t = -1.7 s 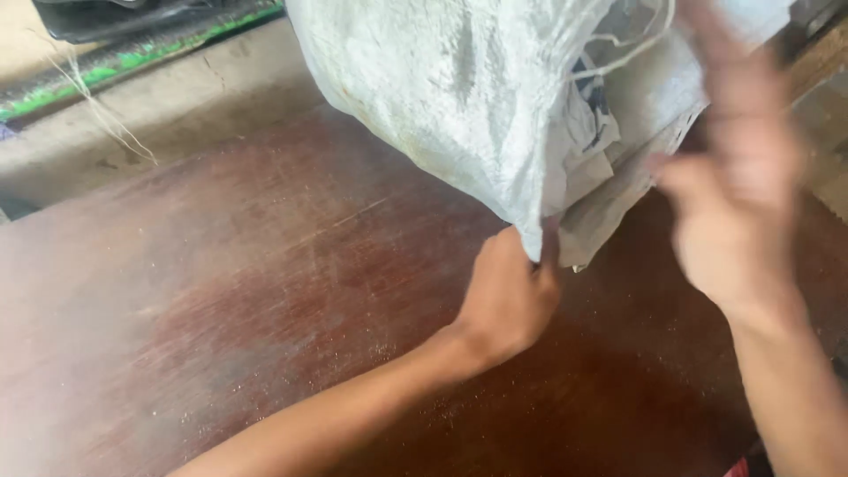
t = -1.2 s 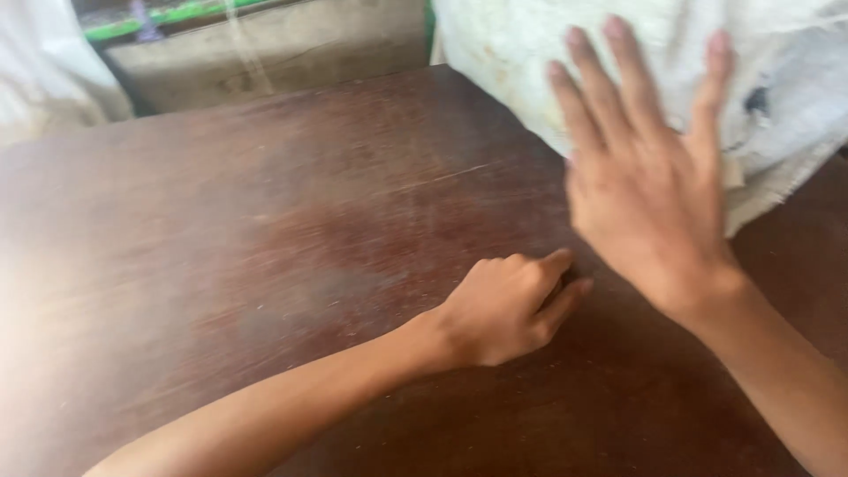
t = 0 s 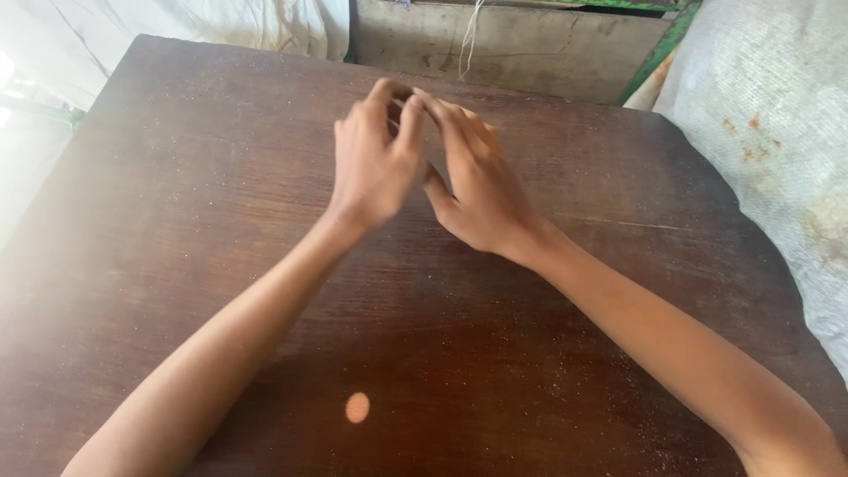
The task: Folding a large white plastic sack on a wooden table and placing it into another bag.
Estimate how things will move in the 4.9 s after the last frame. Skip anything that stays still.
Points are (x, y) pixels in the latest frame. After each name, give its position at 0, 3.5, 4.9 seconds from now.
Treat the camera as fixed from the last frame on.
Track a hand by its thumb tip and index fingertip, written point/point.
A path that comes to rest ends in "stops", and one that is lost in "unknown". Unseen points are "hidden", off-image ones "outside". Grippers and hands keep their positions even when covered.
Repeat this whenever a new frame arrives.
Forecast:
left hand: (416, 101)/(415, 105) (315, 120)/(223, 67) unknown

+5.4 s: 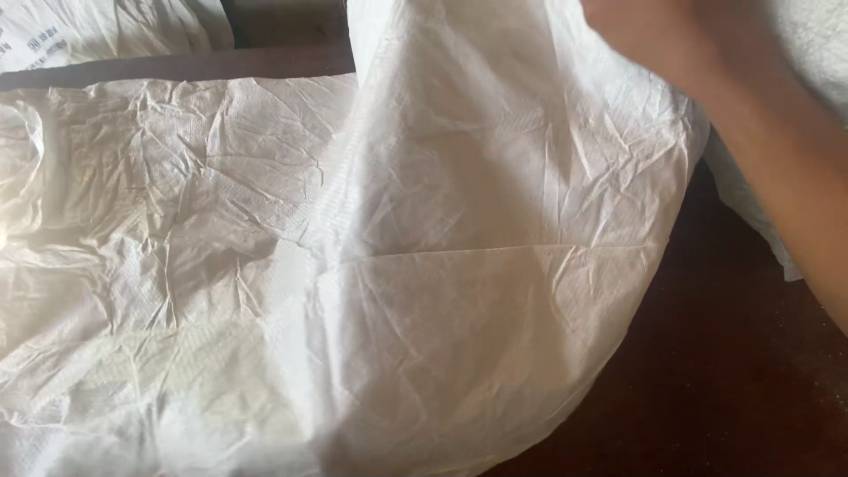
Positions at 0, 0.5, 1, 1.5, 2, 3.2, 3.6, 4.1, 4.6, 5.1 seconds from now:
stained, filled white woven bag: (815, 66) (815, 66) (815, 66) (815, 66) (815, 66) (832, 42) (844, 33) (767, 35) stops
white plastic sack printed GARAM BERYODIUM: (331, 265) (311, 262) (339, 233) (342, 235) (331, 246) (342, 237) (355, 247) (364, 249) (366, 259) (367, 259)
right hand: outside/(618, 25) (526, 97)/(534, 7) (664, 250)/(719, 163) (706, 244)/(735, 145) (686, 309)/(673, 258) (679, 70)/outside (721, 49)/outside (533, 211)/(517, 147) (540, 217)/(525, 153) (577, 192)/(577, 131)

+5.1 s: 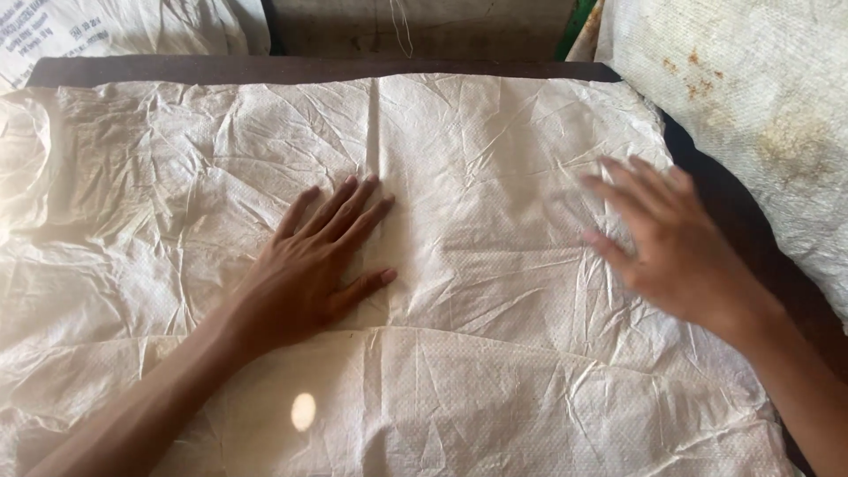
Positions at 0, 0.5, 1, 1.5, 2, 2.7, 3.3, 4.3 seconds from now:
white plastic sack printed GARAM BERYODIUM: (378, 291) (375, 284) (377, 285) (373, 285) (376, 288) (390, 281) (328, 265) (343, 258)
left hand: (392, 272)/(388, 191) (393, 277)/(388, 196) (392, 277)/(390, 197) (392, 279)/(391, 199) (423, 320)/(420, 227) (468, 281)/(471, 228) (405, 217)/(384, 241) (386, 199)/(333, 141)
right hand: (590, 238)/(592, 178) (659, 235)/(710, 189) (652, 225)/(653, 198) (616, 249)/(600, 231) (635, 298)/(665, 190) (544, 232)/(536, 140) (560, 198)/(559, 176) (523, 219)/(503, 236)

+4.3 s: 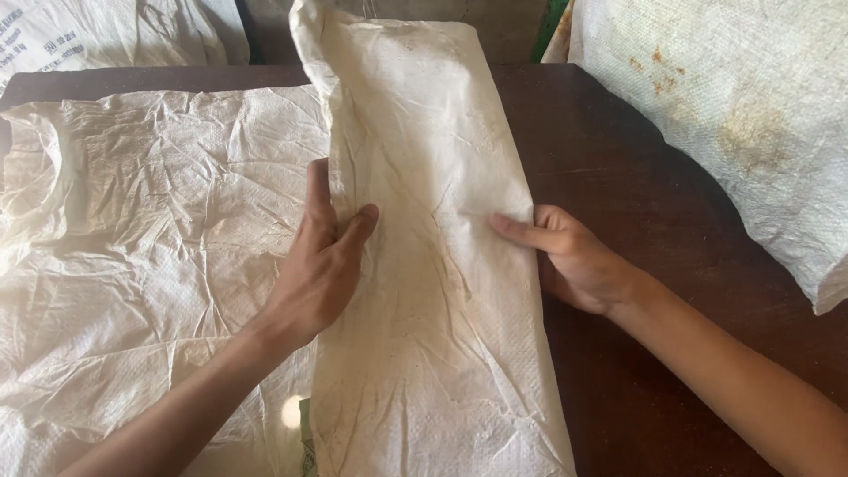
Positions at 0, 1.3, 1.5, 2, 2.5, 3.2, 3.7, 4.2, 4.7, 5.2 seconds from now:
white plastic sack printed GARAM BERYODIUM: (331, 272) (288, 265) (236, 267) (254, 278) (400, 275) (382, 278) (380, 275) (395, 269) stops
left hand: (370, 211)/(314, 156) (195, 159)/(209, 160) (104, 198)/(121, 203) (114, 221)/(125, 208) (287, 221)/(267, 218) (282, 284)/(247, 216) (388, 258)/(389, 188) (400, 261)/(393, 190) (401, 267)/(388, 190) (398, 265)/(386, 188)
right hand: (504, 222)/(486, 239) (464, 253)/(460, 209) (403, 279)/(434, 203) (429, 273)/(468, 155) (552, 254)/(587, 150) (468, 254)/(449, 194) (470, 251)/(450, 195) (455, 275)/(433, 211) stops

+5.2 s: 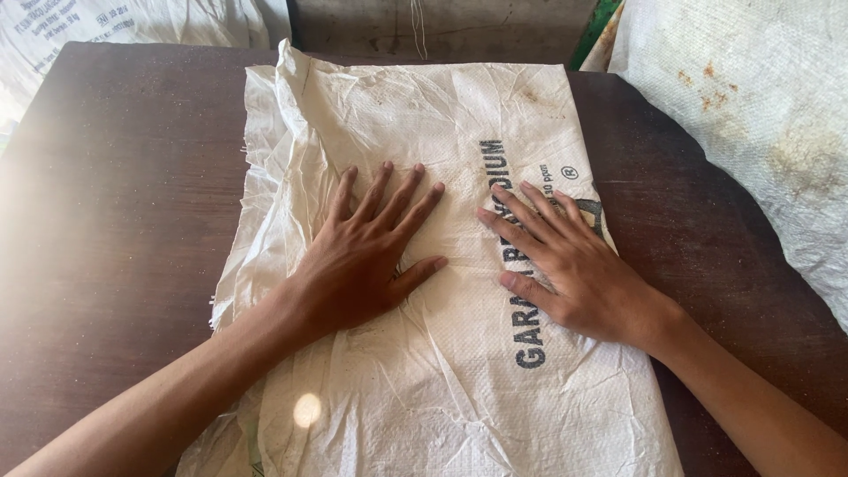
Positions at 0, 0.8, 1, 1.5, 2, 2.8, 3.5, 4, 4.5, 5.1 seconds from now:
white plastic sack printed GARAM BERYODIUM: (444, 272) (441, 272) (437, 274) (429, 273) (427, 270) (438, 265) (439, 273) (396, 93) (420, 121) (408, 147)
left hand: (444, 264)/(438, 185) (442, 265)/(454, 204) (442, 267)/(463, 212) (444, 269)/(469, 224) (441, 265)/(465, 222) (440, 266)/(465, 223) (421, 262)/(453, 223) (153, 145)/(191, 38) (300, 146)/(242, 81) (426, 138)/(410, 53)
right hand: (499, 283)/(482, 209) (501, 284)/(478, 217) (506, 279)/(481, 216) (620, 256)/(574, 237) (618, 274)/(632, 230) (620, 265)/(590, 232) (576, 267)/(545, 232) (562, 134)/(560, 144) (577, 161)/(624, 100) (478, 157)/(475, 88)

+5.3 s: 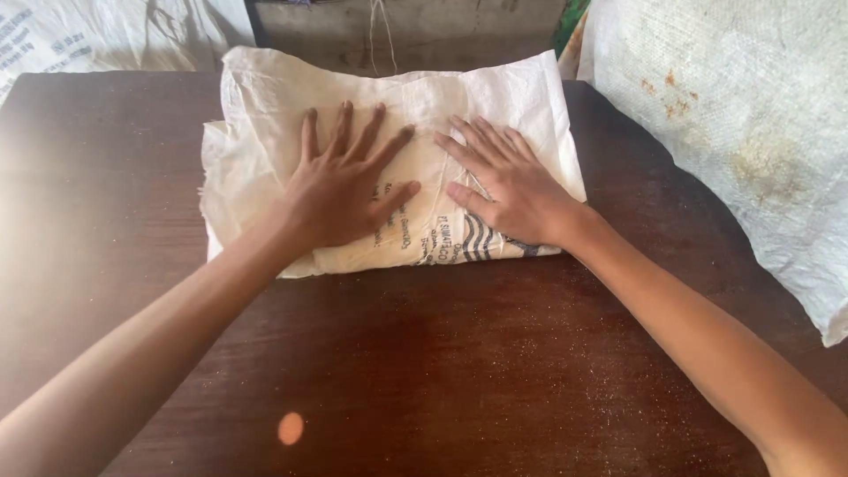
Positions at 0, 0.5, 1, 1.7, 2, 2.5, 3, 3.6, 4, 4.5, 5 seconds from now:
white plastic sack printed GARAM BERYODIUM: (395, 170) (406, 216) stops
left hand: (419, 190)/(414, 125) (437, 252)/(444, 225) (466, 329)/(484, 313) (456, 361)/(473, 343) (452, 372)/(469, 352) (453, 378)/(453, 367) (454, 364)/(456, 355) (461, 347)/(461, 352) (454, 259)/(481, 200) (476, 301)/(486, 159) (487, 307)/(488, 162)
right hand: (446, 190)/(437, 134) (457, 278)/(470, 184) (489, 345)/(483, 202) (478, 376)/(461, 222) (473, 385)/(444, 232) (463, 386)/(443, 225) (466, 373)/(453, 221) (473, 354)/(462, 205) (512, 296)/(511, 152) (507, 308)/(509, 158) (492, 313)/(503, 181)

